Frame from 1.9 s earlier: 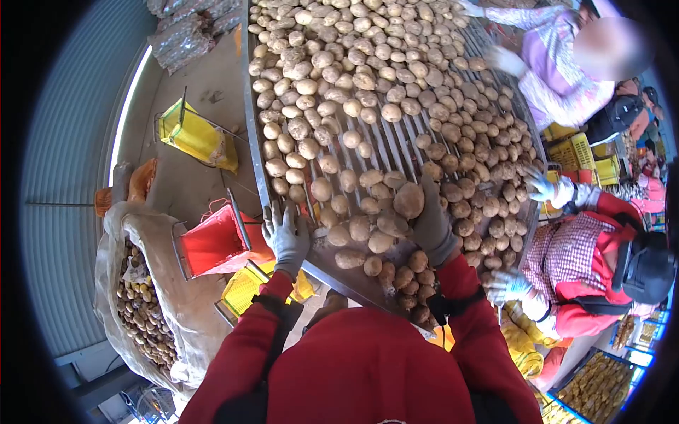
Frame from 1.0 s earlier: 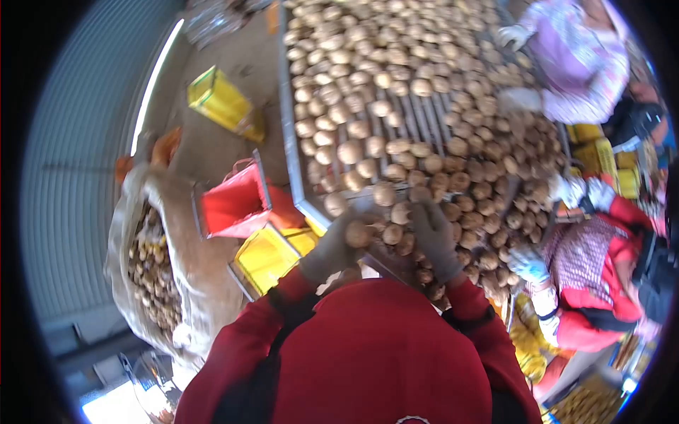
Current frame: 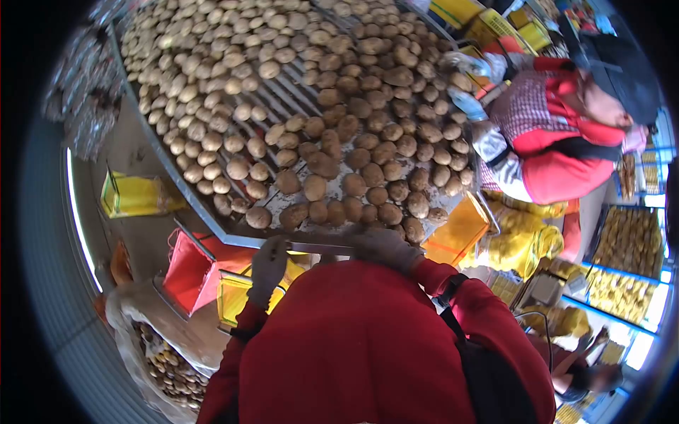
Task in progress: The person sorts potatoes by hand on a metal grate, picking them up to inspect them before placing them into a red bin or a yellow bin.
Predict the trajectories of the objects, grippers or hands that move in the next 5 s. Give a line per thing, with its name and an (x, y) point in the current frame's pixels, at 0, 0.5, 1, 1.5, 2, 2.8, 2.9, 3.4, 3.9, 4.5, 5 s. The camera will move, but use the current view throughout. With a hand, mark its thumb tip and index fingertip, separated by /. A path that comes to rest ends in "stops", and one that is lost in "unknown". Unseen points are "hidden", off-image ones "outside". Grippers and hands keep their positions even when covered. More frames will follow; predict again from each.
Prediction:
left hand: (282, 243)/(284, 239) (316, 180)/(307, 157) (323, 204)/(325, 186) (264, 221)/(272, 223) (301, 211)/(306, 202) (332, 210)/(326, 185) (321, 199)/(307, 172) (321, 211)/(314, 200) (256, 222)/(240, 206) stops
right hand: (360, 253)/(347, 240) (420, 230)/(420, 217) (390, 230)/(385, 221) (376, 166)/(379, 153) (360, 203)/(346, 165) (381, 241)/(379, 226) (387, 245)/(385, 228) (364, 193)/(361, 173) (359, 167)/(359, 147) (382, 216)/(377, 198) (325, 241)/(308, 232)

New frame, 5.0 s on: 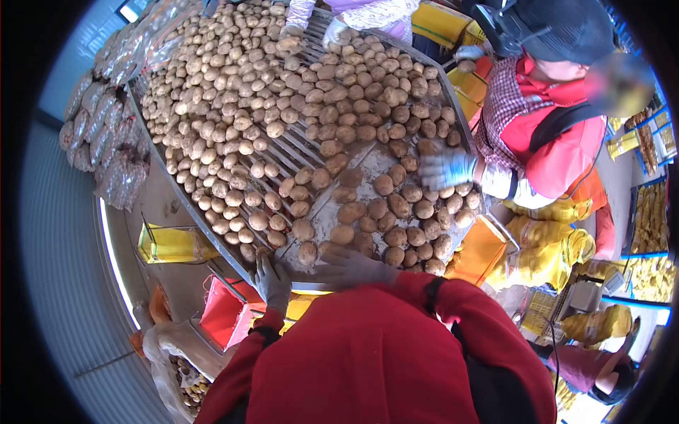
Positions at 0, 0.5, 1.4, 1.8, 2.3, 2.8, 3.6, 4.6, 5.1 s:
pale oval potato: hidden (314, 178) (304, 184) (257, 240) (242, 284) (291, 237) hidden hidden hidden
left hand: (278, 264)/(263, 253) (290, 256)/(288, 246) (306, 274)/(305, 260) (233, 271)/(248, 250) (222, 307)/(223, 282) (245, 255)/(243, 247) (276, 247)/(269, 241) (218, 259)/(235, 238) (272, 220)/(270, 213)
right hand: (338, 279)/(321, 271) (403, 272)/(397, 257) (306, 187)/(297, 176) (254, 252)/(244, 230) (245, 299)/(219, 284) (318, 230)/(316, 214) (348, 230)/(340, 220) (356, 229)/(349, 224) (356, 229)/(350, 223)

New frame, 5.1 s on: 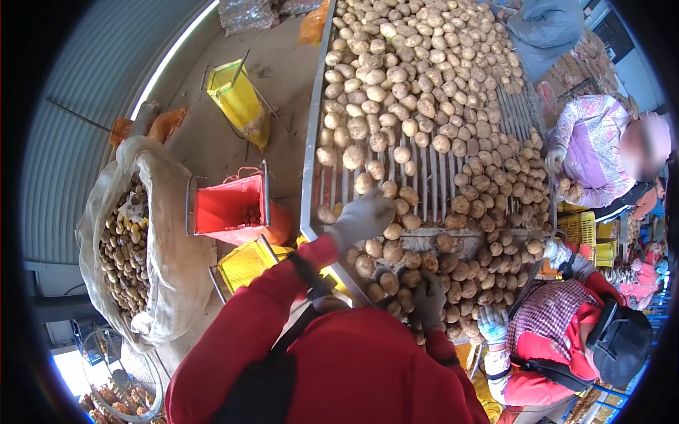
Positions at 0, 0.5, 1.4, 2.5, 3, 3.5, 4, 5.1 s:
brown potato: hidden hidden (352, 226) (352, 226) (352, 226) (348, 212) (246, 226) hidden
left hand: (388, 214)/(390, 207) (414, 167)/(419, 155) (356, 234)/(353, 214) (358, 234)/(353, 213) (357, 235)/(353, 215) (352, 221)/(347, 206) (241, 212)/(246, 203) (423, 286)/(434, 272)
right hand: (424, 281)/(424, 273) (430, 278)/(429, 270) (416, 139)/(425, 140) (448, 154)/(452, 154) (473, 137)/(479, 138) (422, 246)/(426, 232) (393, 276)/(396, 262) (481, 223)/(492, 208)

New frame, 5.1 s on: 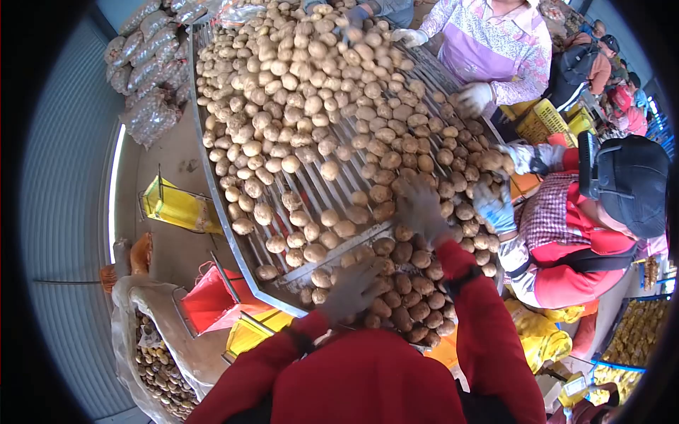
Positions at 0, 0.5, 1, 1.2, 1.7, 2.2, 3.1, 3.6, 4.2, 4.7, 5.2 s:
handful of small potatoes: hidden hidden hidden hidden hidden hidden hidden hidden hidden (343, 250) (318, 325)
left hand: (376, 289)/(380, 271) (269, 273)/(264, 259) (272, 267)/(266, 256) (271, 267)/(267, 258) (272, 268)/(267, 259) (271, 268)/(266, 259) (271, 268)/(266, 259) (273, 268)/(268, 260) (273, 267)/(268, 258) (288, 264)/(293, 257) (304, 320)/(319, 311)
right hand: (400, 200)/(402, 178) (380, 194)/(384, 184) (368, 177)/(369, 172) (363, 174)/(363, 169) (375, 178)/(377, 175) (390, 202)/(391, 198) (398, 202)/(401, 192) (339, 145)/(340, 132) (336, 168)/(351, 163) (346, 257)/(339, 242) (324, 306)/(314, 298)

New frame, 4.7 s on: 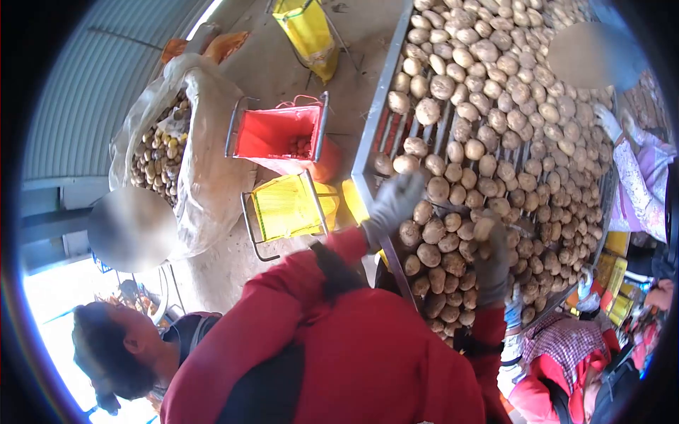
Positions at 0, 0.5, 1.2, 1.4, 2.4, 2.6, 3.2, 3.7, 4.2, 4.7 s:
handful of small potatoes: (484, 229) (400, 268) (332, 269) (307, 277) (308, 231) (276, 191) hidden hidden hidden hidden
left hand: (424, 187)/(427, 182) (396, 254)/(412, 255) (335, 271)/(339, 244) (315, 279)/(318, 253) (301, 213)/(311, 205) (279, 187)/(283, 182) (378, 207)/(388, 192) (447, 308)/(469, 308) (451, 260)/(477, 243) (423, 291)/(457, 276)
right hand: (479, 235)/(488, 219) (435, 264)/(434, 249) (420, 248)/(433, 228) (420, 249)/(432, 228) (420, 250)/(428, 233) (415, 247)/(423, 231) (408, 305)/(421, 290) (446, 341)/(455, 335) (427, 316)/(435, 302) (429, 323)/(447, 317)

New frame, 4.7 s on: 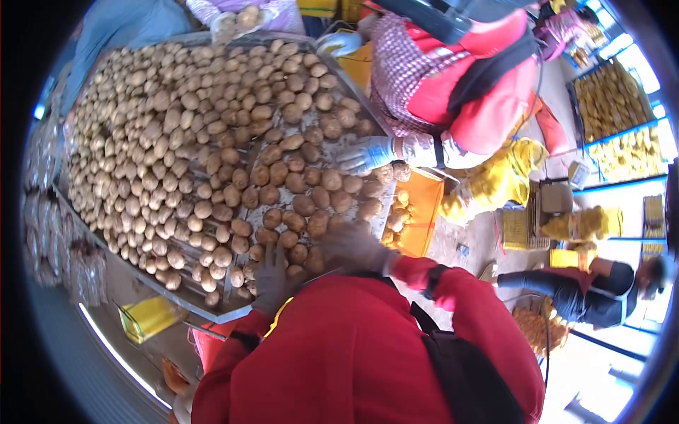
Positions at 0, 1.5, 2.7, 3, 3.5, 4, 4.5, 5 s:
left hand: (299, 273)/(281, 241) (222, 185)/(205, 176) (222, 296)/(209, 286) (209, 287)/(204, 281) (119, 196)/(105, 199) (121, 183)/(109, 188) (167, 175)/(159, 175) (147, 235)/(137, 225)
right hand: (340, 260)/(327, 243) (356, 238)/(348, 233) (303, 254)/(284, 247) (236, 211)/(221, 209) (135, 177)/(126, 172) (125, 148)/(127, 140) (169, 161)/(170, 157) (192, 148)/(186, 142)

